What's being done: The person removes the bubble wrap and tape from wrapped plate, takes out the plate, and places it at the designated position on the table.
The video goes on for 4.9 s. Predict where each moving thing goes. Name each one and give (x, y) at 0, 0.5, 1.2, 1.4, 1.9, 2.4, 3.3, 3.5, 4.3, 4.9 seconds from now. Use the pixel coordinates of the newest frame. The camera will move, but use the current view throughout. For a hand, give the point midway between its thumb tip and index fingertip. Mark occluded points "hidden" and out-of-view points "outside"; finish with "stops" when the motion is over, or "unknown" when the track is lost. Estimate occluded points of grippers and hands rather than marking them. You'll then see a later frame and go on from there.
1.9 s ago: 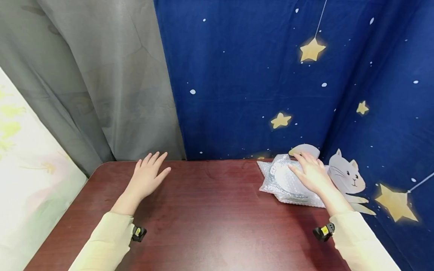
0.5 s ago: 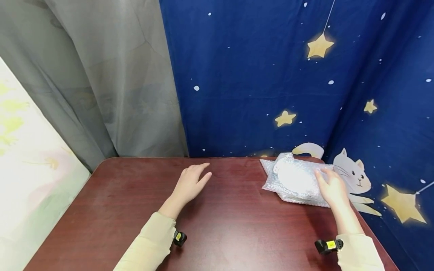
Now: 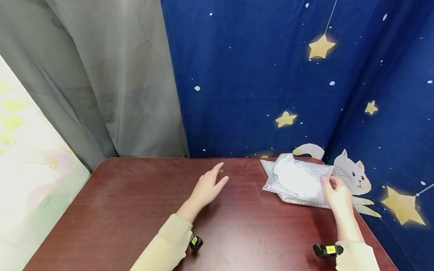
left hand: (221, 170) (235, 174) (248, 177) (251, 179) (256, 178) (263, 177) (270, 180) (270, 180) (272, 183) (272, 185)
right hand: (327, 178) (329, 182) (326, 185) (324, 185) (324, 185) (323, 184) (322, 184) (322, 183) (320, 187) (319, 188)

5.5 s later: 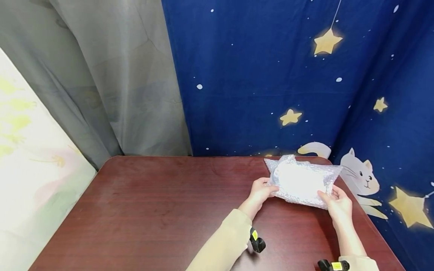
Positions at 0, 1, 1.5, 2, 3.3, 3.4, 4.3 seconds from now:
green-rimmed white plate: (297, 180) (286, 182) (280, 181) (271, 183) (249, 196) (247, 197) (235, 203)
bubble wrap sheet: (300, 181) (289, 184) (283, 183) (273, 185) (250, 197) (248, 199) (236, 205)
left hand: (273, 185) (258, 186) (252, 184) (241, 187) (218, 202) (217, 203) (204, 209)
right hand: (323, 188) (307, 193) (303, 194) (293, 197) (270, 208) (268, 209) (254, 217)

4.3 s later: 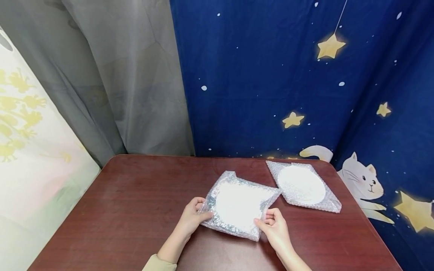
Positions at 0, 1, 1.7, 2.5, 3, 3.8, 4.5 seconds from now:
right hand: (256, 219) (252, 220) (252, 219) (256, 218) (261, 205) (251, 189) (245, 189)

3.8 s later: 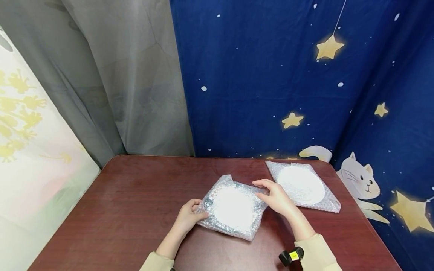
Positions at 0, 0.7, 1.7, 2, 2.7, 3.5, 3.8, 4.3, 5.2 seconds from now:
right hand: (251, 189) (245, 189) (240, 192) (239, 193) (242, 196) stops

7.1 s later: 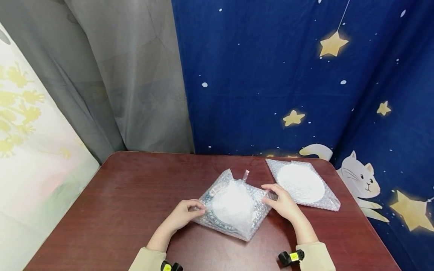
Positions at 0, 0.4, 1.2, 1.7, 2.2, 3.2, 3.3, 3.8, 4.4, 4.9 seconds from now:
bubble wrap sheet: (233, 206) (232, 202) (231, 201) (231, 202) (223, 219) (231, 228) stops
clear tape strip: (245, 176) (239, 169) hidden hidden hidden hidden hidden hidden hidden hidden
left hand: (201, 212) (198, 208) (191, 205) (187, 203) (187, 202) (185, 208) stops
right hand: (259, 193) (260, 193) (267, 199) (270, 202) (273, 210) (267, 214) stops

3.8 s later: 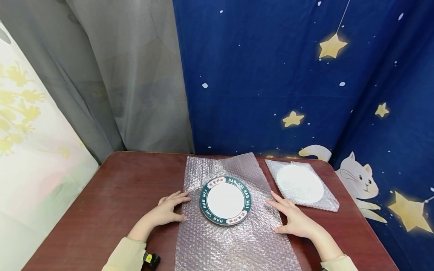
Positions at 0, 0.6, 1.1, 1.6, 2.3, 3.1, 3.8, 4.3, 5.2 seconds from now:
green-rimmed white plate: (225, 200) (225, 200) (225, 200) (225, 200) (225, 200) (225, 200) (224, 200) (222, 199) (213, 188)
left hand: (185, 209) (184, 207) (184, 208) (186, 210) (196, 200) (199, 204) (199, 205) (197, 204) (187, 197)

